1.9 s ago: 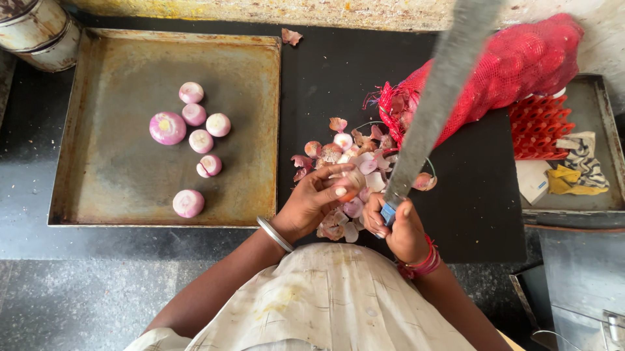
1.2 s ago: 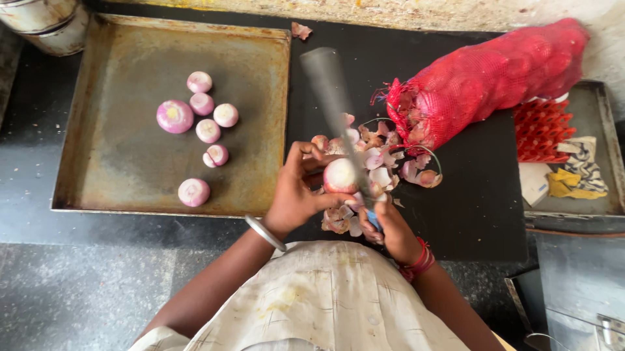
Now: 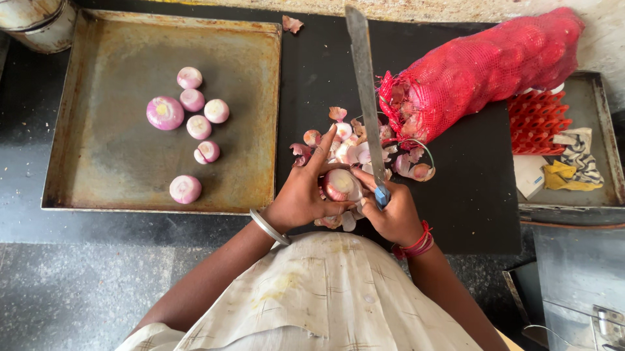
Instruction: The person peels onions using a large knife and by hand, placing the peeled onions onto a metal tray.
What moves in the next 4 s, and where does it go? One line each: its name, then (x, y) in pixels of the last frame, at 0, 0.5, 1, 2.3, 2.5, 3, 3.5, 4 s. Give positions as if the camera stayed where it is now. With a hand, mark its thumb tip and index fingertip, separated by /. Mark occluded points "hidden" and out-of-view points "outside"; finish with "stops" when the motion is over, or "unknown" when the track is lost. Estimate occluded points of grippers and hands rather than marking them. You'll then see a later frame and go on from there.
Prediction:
long knife with blue handle: (367, 102) (331, 125) (357, 103) (398, 97) (377, 95) (396, 96) stops
left hand: (347, 209)/(331, 126) (347, 210)/(331, 132) (353, 209)/(343, 137) (350, 206)/(345, 153) (349, 201)/(351, 164) (352, 212)/(343, 135) (347, 208)/(331, 130) (335, 169)/(331, 142)
right hand: (367, 200)/(356, 170) (368, 203)/(354, 176) (361, 199)/(358, 177) (369, 193)/(362, 187) (369, 194)/(363, 188) (359, 198)/(356, 172) (359, 197)/(357, 192) (354, 194)/(359, 189)

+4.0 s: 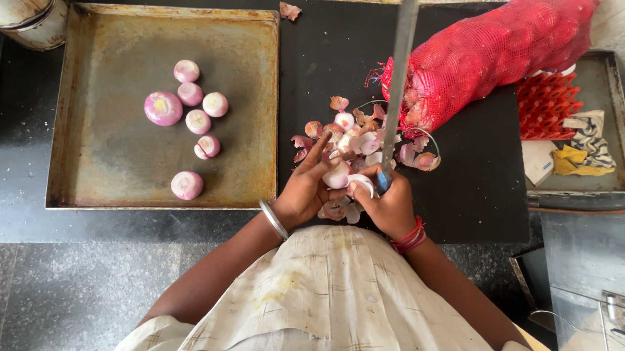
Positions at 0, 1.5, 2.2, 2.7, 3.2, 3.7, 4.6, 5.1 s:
long knife with blue handle: (398, 83) (434, 81) (423, 80) (457, 76) (515, 101) (536, 135) (262, 163) (382, 75)
red onion, whitish inside: (336, 175) (346, 187) (278, 156) (229, 125) stops
pale purple onion: hidden hidden hidden hidden hidden hidden (326, 153) (348, 154)
left hand: (334, 160)/(330, 132) (344, 192)/(320, 125) (283, 166)/(246, 100) (318, 275)/(372, 201) (392, 134)/(392, 118) (423, 105)/(415, 87) (310, 121)/(347, 129) (339, 137)/(352, 138)
right hand: (354, 186)/(359, 180) (367, 175)/(361, 164) (386, 176)/(390, 146) (397, 171)/(393, 158) (432, 183)/(424, 172) (452, 201)/(443, 191) (340, 195)/(357, 189) (352, 172)/(367, 142)

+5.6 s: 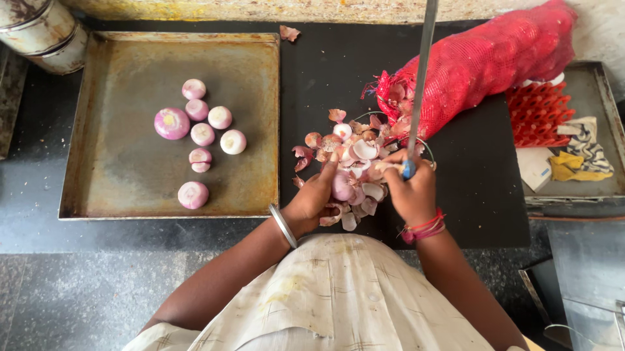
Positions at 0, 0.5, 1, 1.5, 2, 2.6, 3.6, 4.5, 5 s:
long knife with blue handle: (422, 78) (278, 170) (279, 161) (287, 162) (389, 125) (329, 142) (272, 179) (378, 109) (358, 101)
pale purple onion: (342, 184) (333, 175) (326, 167) (332, 167) (285, 157) (315, 163) (323, 172) (331, 180) (345, 177)
left hand: (333, 157)/(349, 178) (315, 147)/(337, 174) (309, 142)/(337, 167) (323, 158)/(330, 159) (267, 135)/(301, 149) (299, 146)/(325, 148) (295, 148)/(329, 172) (324, 168)/(337, 166) (348, 189)/(354, 164)
right hand: (386, 165)/(382, 163) (341, 212)/(367, 211) (346, 196)/(363, 205) (351, 190)/(370, 190) (416, 177)/(425, 196) (380, 196)/(386, 216) (342, 203)/(365, 200) (398, 167)/(393, 207) (382, 186)/(370, 220)

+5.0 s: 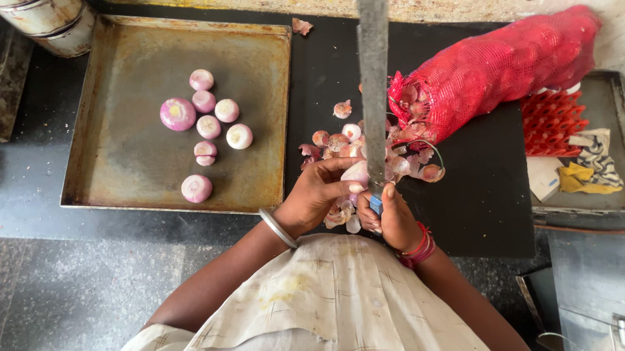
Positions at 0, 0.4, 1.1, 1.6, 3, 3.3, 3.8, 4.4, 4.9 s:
long knife with blue handle: (374, 98) (354, 113) (384, 119) (426, 104) (443, 102) (394, 106) (382, 178) (568, 123) (582, 142)
pale purple onion: (355, 175) (354, 176) (349, 196) (345, 184) (338, 210) (338, 210) (335, 216) (226, 149) (226, 149)
left hand: (358, 188)/(365, 162) (361, 202)/(357, 155) (354, 219)/(362, 175) (340, 183)/(354, 156) (340, 228)/(357, 151) (342, 230)/(346, 146) (337, 236)/(345, 154) (350, 160)/(362, 125) (441, 124)/(438, 95)
right hand: (393, 186)/(377, 220) (390, 196)/(369, 214) (372, 211)/(368, 187) (372, 192)/(376, 189) (395, 177)/(402, 177) (362, 202)/(363, 190) (363, 189)/(358, 174) (437, 193)/(447, 173) (459, 207)/(468, 189)

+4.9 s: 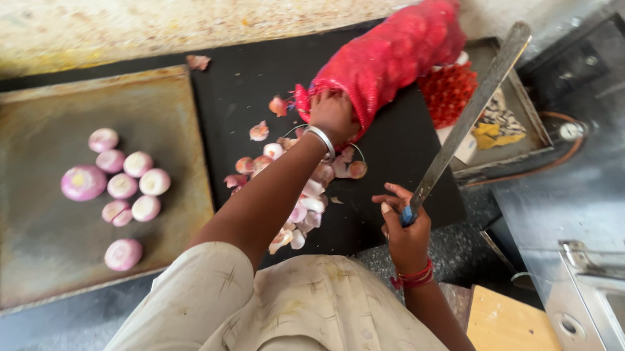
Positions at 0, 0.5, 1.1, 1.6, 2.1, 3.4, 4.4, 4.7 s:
long knife with blue handle: (466, 119) (475, 127) (220, 157) (243, 141) (222, 152) (260, 135) (368, 149) (432, 187)
small purple onion: hidden (331, 115) (243, 209) (249, 211) (262, 211) (279, 214) (381, 240) (435, 274)
left hand: (355, 125)/(344, 99) (343, 122)/(323, 98) (236, 201)/(236, 183) (245, 209)/(248, 186) (263, 210)/(274, 197) (269, 201)/(288, 201) (385, 238)/(392, 227) (440, 269)/(448, 270)
right hand: (385, 206)/(389, 186) (392, 208)/(396, 191) (280, 239)/(290, 238) (259, 229)/(271, 206) (276, 227)/(269, 198) (295, 218)/(287, 197) (395, 252)/(399, 232) (452, 291)/(454, 266)

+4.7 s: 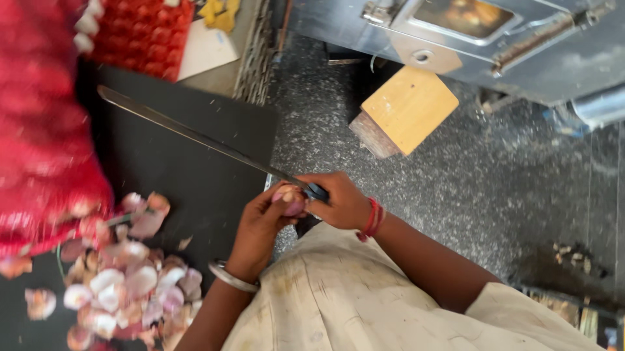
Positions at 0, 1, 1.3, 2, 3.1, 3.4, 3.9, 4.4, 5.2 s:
long knife with blue handle: (205, 140) (358, 99) (366, 107) (322, 129) outside outside outside outside outside
small purple onion: (289, 200) (362, 207) (344, 209) (307, 190) (119, 280) (72, 309) (11, 349) outside outside
left hand: (285, 195)/(297, 183) (361, 189)/(375, 198) (342, 189)/(355, 200) (298, 169)/(320, 176) (108, 280)/(85, 257) (65, 313)/(51, 276) outside/(10, 340) outside outside
right hand: (308, 202)/(293, 181) (379, 215)/(374, 192) (380, 217)/(377, 199) (347, 208)/(342, 200) (118, 277)/(100, 267) (80, 297)/(71, 286) (46, 317)/(49, 298) outside outside

